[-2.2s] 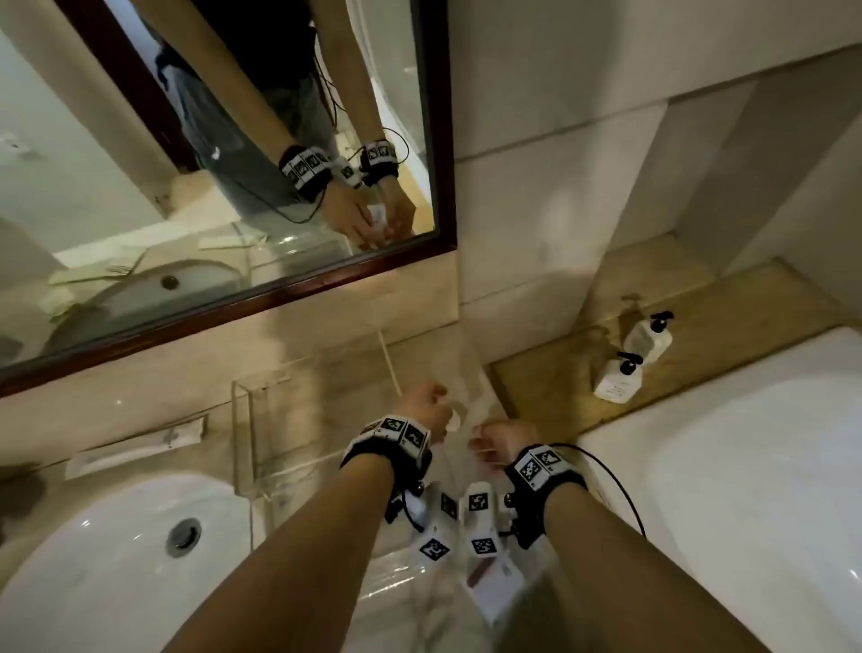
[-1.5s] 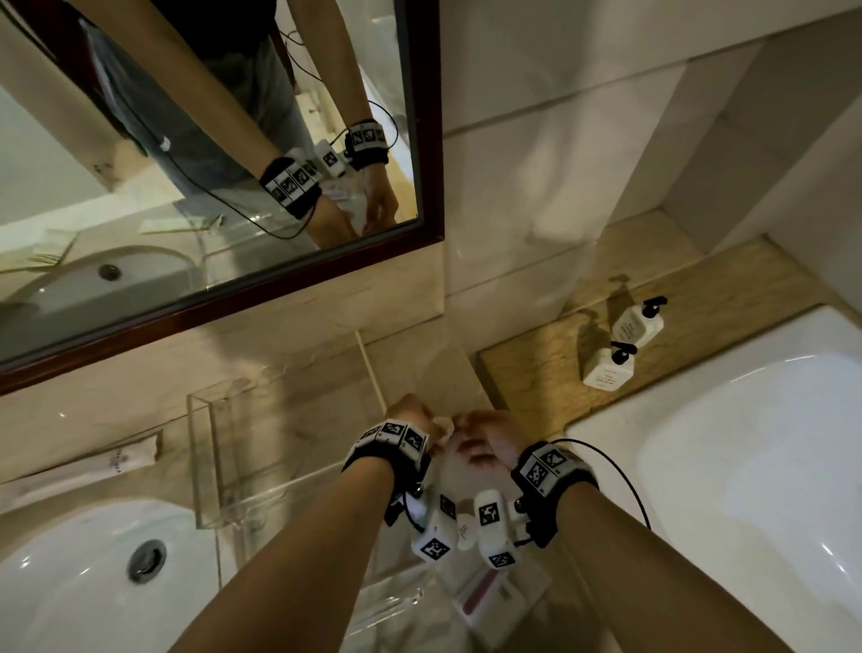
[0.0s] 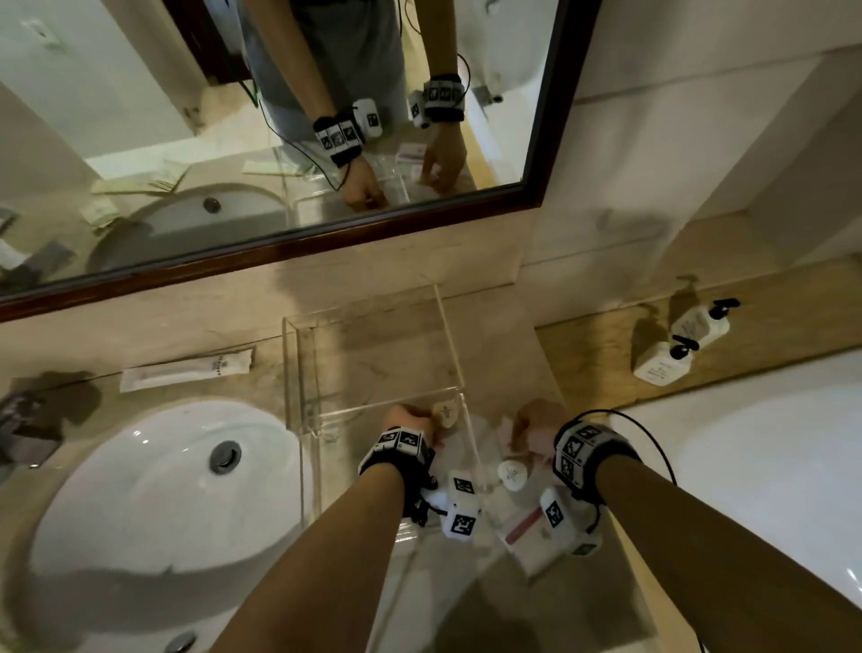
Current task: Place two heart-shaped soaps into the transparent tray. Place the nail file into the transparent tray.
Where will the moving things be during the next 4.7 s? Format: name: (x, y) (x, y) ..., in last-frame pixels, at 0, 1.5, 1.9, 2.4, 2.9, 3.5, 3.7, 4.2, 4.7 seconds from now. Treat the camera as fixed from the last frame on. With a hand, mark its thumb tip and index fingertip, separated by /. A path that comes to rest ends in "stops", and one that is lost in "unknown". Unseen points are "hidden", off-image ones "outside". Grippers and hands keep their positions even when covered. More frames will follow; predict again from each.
heart-shaped soap: (446, 412) (410, 435) (415, 420) stops
heart-shaped soap: (512, 473) (442, 414) (437, 411) (439, 410) stops
red nail file in clear packet: (536, 536) (536, 536) (536, 536) (536, 536) (536, 536) (536, 536) (533, 520) (495, 505) (435, 466)
left hand: (445, 417)/(446, 426) (403, 438)/(403, 440) (415, 424)/(407, 429) (425, 416)/(410, 430) (436, 453)/(430, 461) (498, 561)/(497, 565) (531, 559)/(525, 566) (488, 545)/(477, 538) (417, 482)/(414, 481)
right hand: (510, 449)/(518, 444) (407, 445)/(423, 453) (415, 428)/(425, 443) (422, 427)/(426, 444) (487, 462)/(488, 466) (568, 517)/(566, 527) (539, 542)/(550, 537) (507, 507)/(510, 502) (455, 434)/(452, 436)

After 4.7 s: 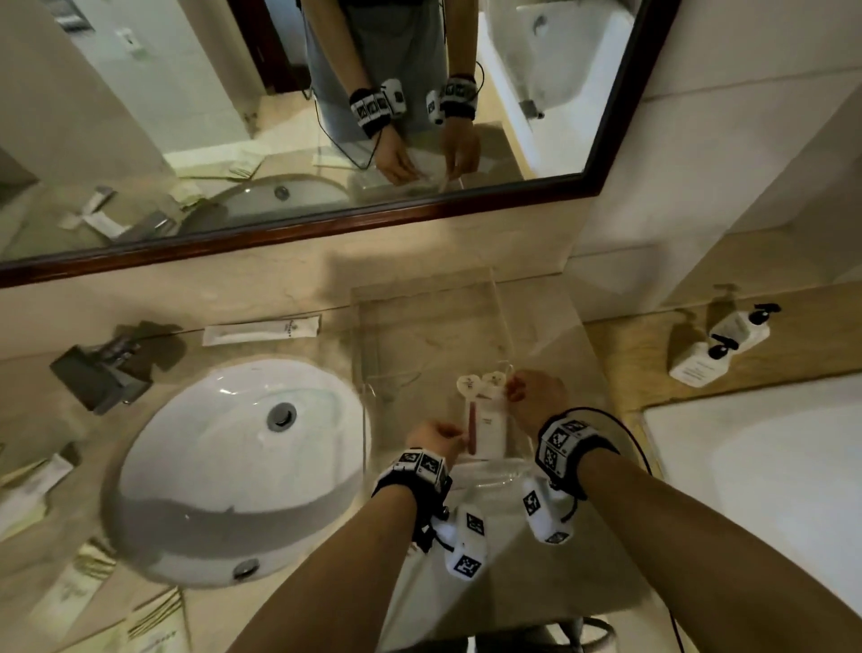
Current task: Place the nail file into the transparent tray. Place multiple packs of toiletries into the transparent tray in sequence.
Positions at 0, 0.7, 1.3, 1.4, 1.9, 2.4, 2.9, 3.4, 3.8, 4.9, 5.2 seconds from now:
long yellow toiletry packet: (365, 579) (365, 579) (365, 579) (365, 579) (358, 577) (367, 567) (433, 452) (427, 445) (433, 453) (415, 458) (415, 458)
long yellow toiletry packet: (97, 641) (97, 641) (97, 641) (97, 641) (97, 641) (97, 641) (97, 641) (97, 641) (97, 641) (97, 641) outside
left hand: (470, 437)/(466, 438) (482, 435)/(471, 435) (329, 503)/(331, 509) (320, 525)/(318, 531) (342, 599)/(329, 563) (343, 575)/(334, 563) (396, 446)/(397, 448) (383, 441)/(379, 444) (390, 445)/(383, 436) outside outside/(54, 638)
right hand: (508, 396)/(505, 398) (514, 411)/(506, 379) (396, 485)/(394, 485) (393, 506)/(390, 509) (392, 557)/(389, 540) (414, 540)/(425, 544) (483, 428)/(488, 444) (469, 428)/(479, 429) (475, 441)/(477, 425) (165, 597)/(169, 600) (107, 650)/(117, 622)

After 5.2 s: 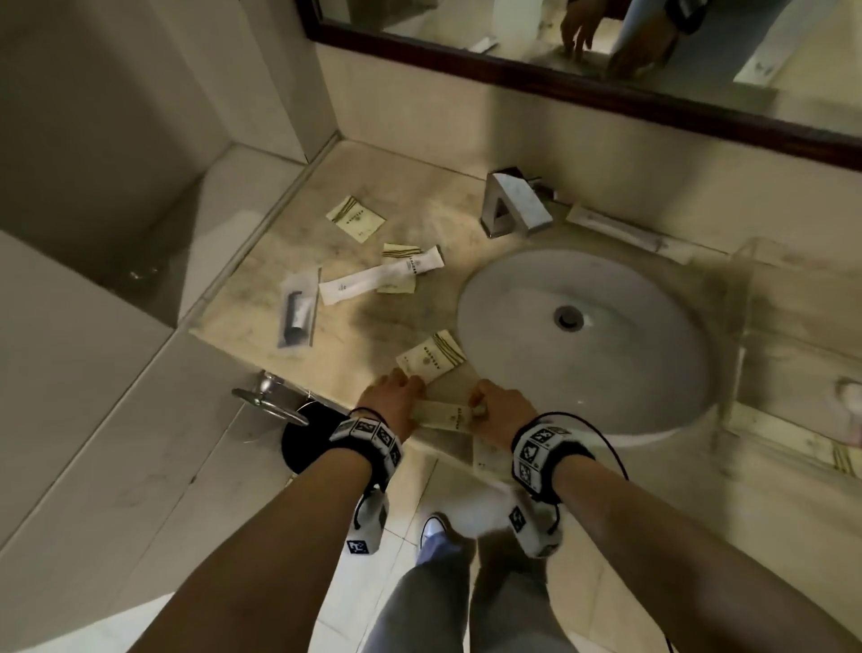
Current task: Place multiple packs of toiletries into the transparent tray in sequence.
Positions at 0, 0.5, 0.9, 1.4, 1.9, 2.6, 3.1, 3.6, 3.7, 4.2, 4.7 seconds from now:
long yellow toiletry packet: (442, 415) (436, 414) (424, 410) (569, 410) (802, 444) (791, 440) (771, 425) stops
left hand: (415, 424)/(417, 387) (412, 421)/(409, 388) (383, 415)/(380, 408) (520, 397)/(511, 389) (742, 420)/(727, 422) (750, 400)/(734, 394) (722, 387)/(697, 384) (425, 392)/(407, 390) (391, 387)/(374, 385) (339, 305)/(339, 292) (353, 290)/(342, 276)
right hand: (472, 422)/(474, 406) (464, 417)/(465, 401) (467, 414)/(473, 401) (628, 419)/(630, 427) outside outside (777, 408)/(785, 419) (540, 388)/(546, 397) (513, 377)/(516, 386) (457, 302)/(462, 305) (428, 255)/(437, 254)

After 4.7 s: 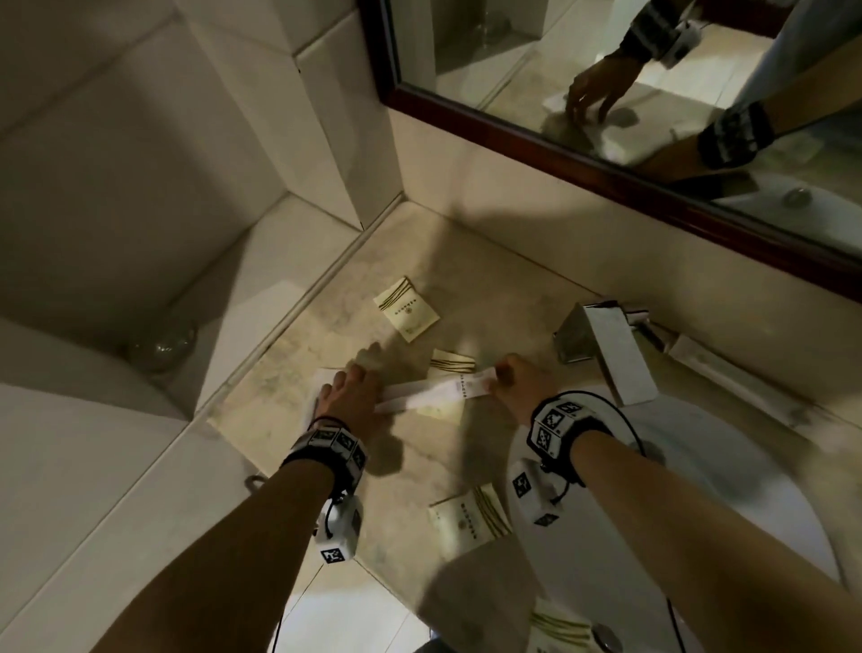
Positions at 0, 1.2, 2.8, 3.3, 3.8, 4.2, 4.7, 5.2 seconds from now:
long white toiletry packet: (436, 390) (717, 643) outside stops
long white toiletry packet: (754, 393) (754, 393) (754, 393) (754, 393) (761, 395) (753, 406) outside outside
left hand: (388, 412)/(379, 387) (633, 615)/(624, 599) outside (710, 433)/(673, 429) (703, 365)/(662, 349) (682, 356)/(663, 366) (827, 521)/(803, 512) outside
right hand: (483, 382)/(495, 378) outside outside outside (854, 442)/(848, 454) (852, 451)/(832, 455) outside outside

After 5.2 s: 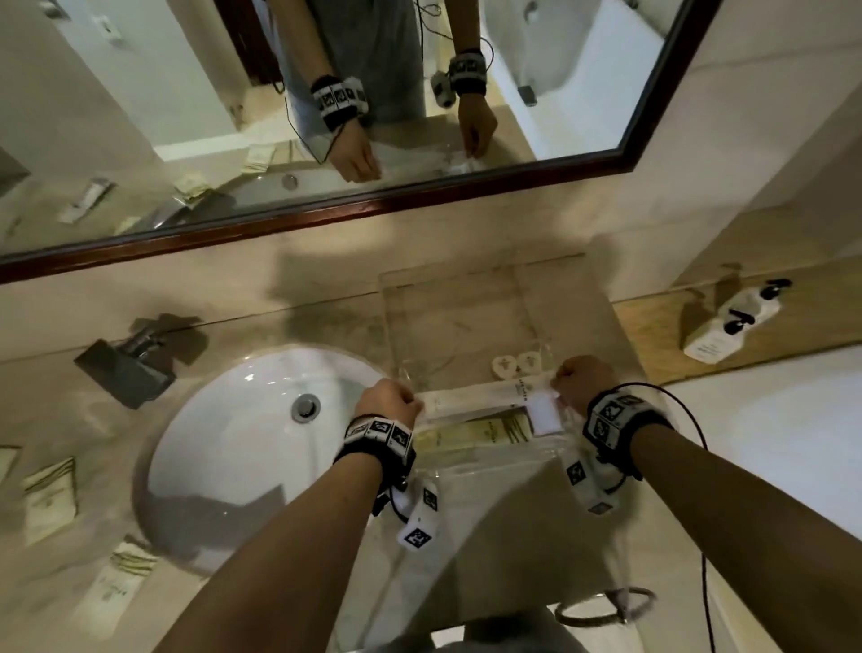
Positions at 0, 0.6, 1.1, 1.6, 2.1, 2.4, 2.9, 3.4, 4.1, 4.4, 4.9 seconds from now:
long white toiletry packet: (482, 397) (478, 404) (456, 409) stops
striped yellow sachet: (224, 596) (224, 596) (224, 596) (222, 626) (216, 581) (303, 481) (468, 393) (442, 374) (435, 382) (427, 382) (427, 382)
left hand: (420, 402)/(414, 409) (418, 411)/(402, 395) (190, 509)/(186, 515) (184, 604)/(179, 600) (224, 571)/(191, 605) (293, 488)/(288, 497) (446, 395)/(439, 405) (414, 372)/(411, 379) (404, 379)/(399, 389) (345, 419)/(340, 429) (122, 590)/(126, 590)
right hand: (556, 380)/(555, 392) (530, 380)/(546, 381) (298, 462)/(314, 467) (226, 590)/(244, 563) (245, 545)/(243, 546) (345, 476)/(341, 476) (494, 393)/(504, 403) (477, 377)/(474, 396) (456, 368)/(467, 386) (432, 378)/(438, 391) (211, 496)/(224, 507)

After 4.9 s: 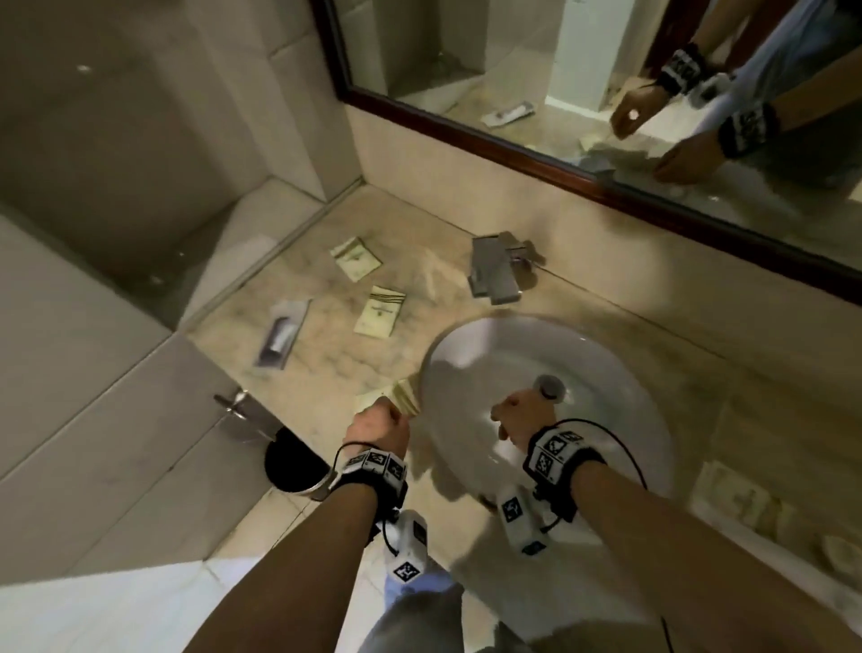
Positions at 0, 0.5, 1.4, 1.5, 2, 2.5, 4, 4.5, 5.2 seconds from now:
striped yellow sachet: (391, 399) (381, 402) (667, 473) (723, 499) (780, 508) (773, 501) hidden hidden (730, 485)
striped yellow sachet: (380, 312) (380, 312) (380, 312) (380, 312) (380, 312) (380, 312) (377, 302) (383, 305) (506, 391)
left hand: (403, 417)/(400, 418) (351, 400)/(350, 407) (636, 451)/(624, 456) (694, 473)/(676, 474) (736, 477)/(721, 480) (730, 471)/(714, 461) (372, 309)/(374, 326) (370, 308)/(372, 309) (482, 387)/(474, 396)
right hand: (496, 411)/(497, 426) (404, 399)/(417, 399) (697, 501)/(700, 506) (751, 527)/(749, 538) (810, 542)/(813, 561) (793, 517)/(795, 546) (378, 293)/(392, 286) (386, 306)/(393, 288) (525, 397)/(526, 407)

